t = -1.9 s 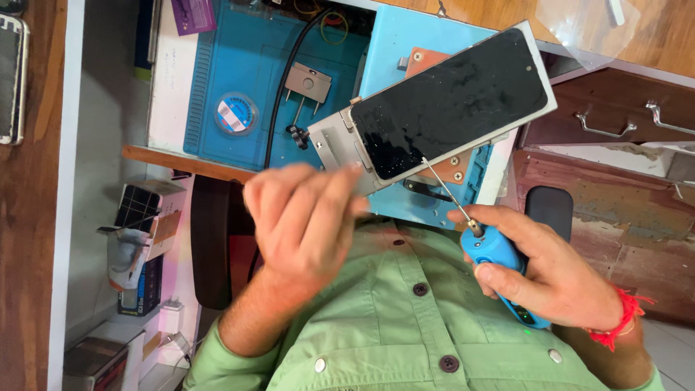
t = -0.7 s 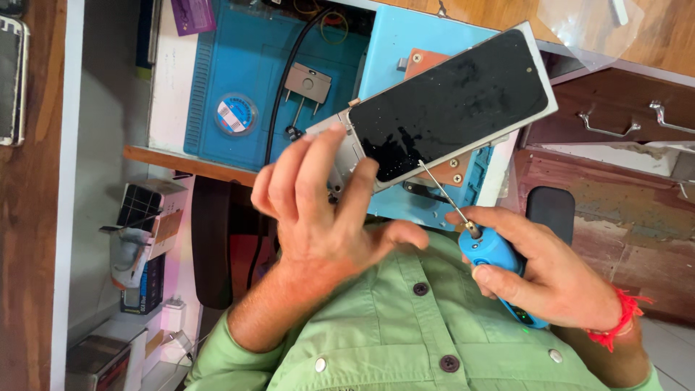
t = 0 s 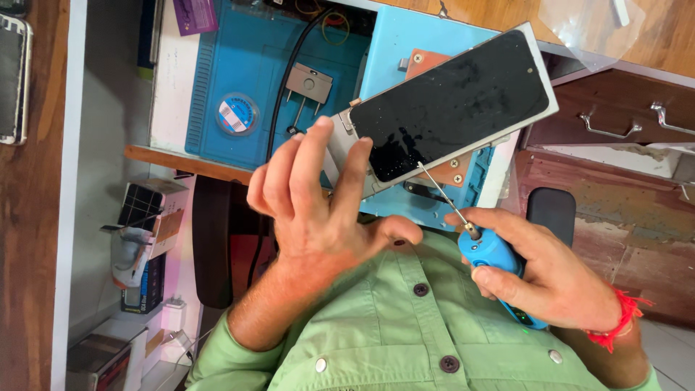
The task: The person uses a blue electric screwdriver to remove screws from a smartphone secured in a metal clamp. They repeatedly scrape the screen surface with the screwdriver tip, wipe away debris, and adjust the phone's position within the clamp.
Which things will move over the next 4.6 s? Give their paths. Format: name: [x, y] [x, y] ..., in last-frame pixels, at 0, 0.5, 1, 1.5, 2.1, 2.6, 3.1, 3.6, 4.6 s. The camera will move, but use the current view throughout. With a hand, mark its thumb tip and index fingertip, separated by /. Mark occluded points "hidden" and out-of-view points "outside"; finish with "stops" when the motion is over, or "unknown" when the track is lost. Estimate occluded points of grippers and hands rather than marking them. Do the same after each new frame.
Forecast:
left hand: [427, 234]/[358, 145] [434, 247]/[362, 154] [435, 252]/[365, 161] [438, 233]/[357, 153] [440, 232]/[355, 150] [439, 233]/[354, 151] [438, 235]/[354, 153] [440, 243]/[357, 160] [432, 236]/[351, 150]

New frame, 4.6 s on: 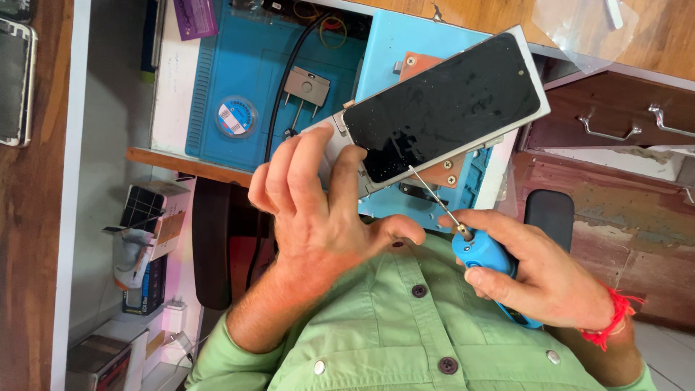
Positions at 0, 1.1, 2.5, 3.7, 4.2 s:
blue electric screwdriver: [489, 266] [515, 265] [571, 270] [692, 11] outside
left hand: [428, 237]/[348, 152] [434, 219]/[365, 113] [501, 259]/[490, 208] [279, 197]/[255, 205] [317, 142]/[317, 117]
right hand: [470, 275]/[452, 223] [497, 267]/[476, 212] [542, 278]/[534, 213] outside [601, 124]/[593, 103]

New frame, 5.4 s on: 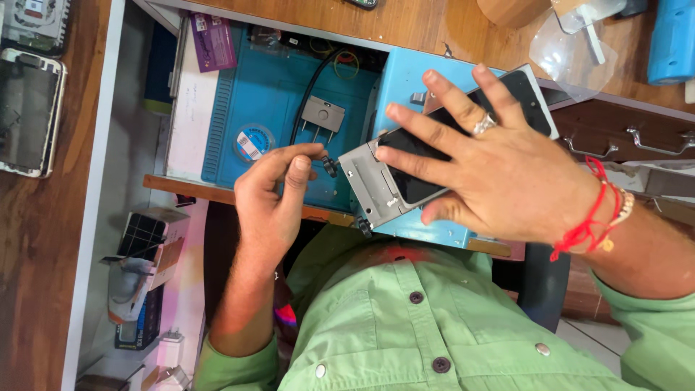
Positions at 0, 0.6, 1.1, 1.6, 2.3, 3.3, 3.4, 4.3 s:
left hand: [308, 155]/[316, 146] [295, 149]/[312, 136] [332, 133]/[339, 125] [373, 139]/[377, 128] [363, 144]/[357, 136] [350, 134]/[338, 134] [339, 127]/[336, 116] [267, 142]/[259, 123]
right hand: [420, 223]/[382, 153] [408, 201]/[377, 131] [419, 188]/[395, 115] [439, 208]/[420, 125] [451, 218]/[432, 129] [438, 223]/[420, 140] [429, 227]/[411, 145] [394, 225]/[391, 154]

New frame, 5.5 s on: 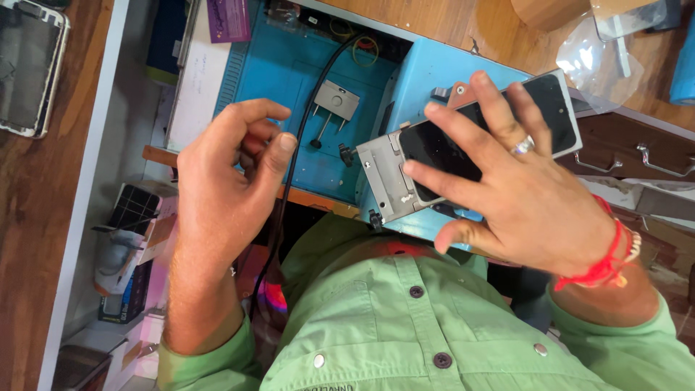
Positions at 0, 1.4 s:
left hand: [291, 135]/[282, 110] [309, 140]/[301, 120]
right hand: [428, 249]/[410, 169] [420, 231]/[451, 126]

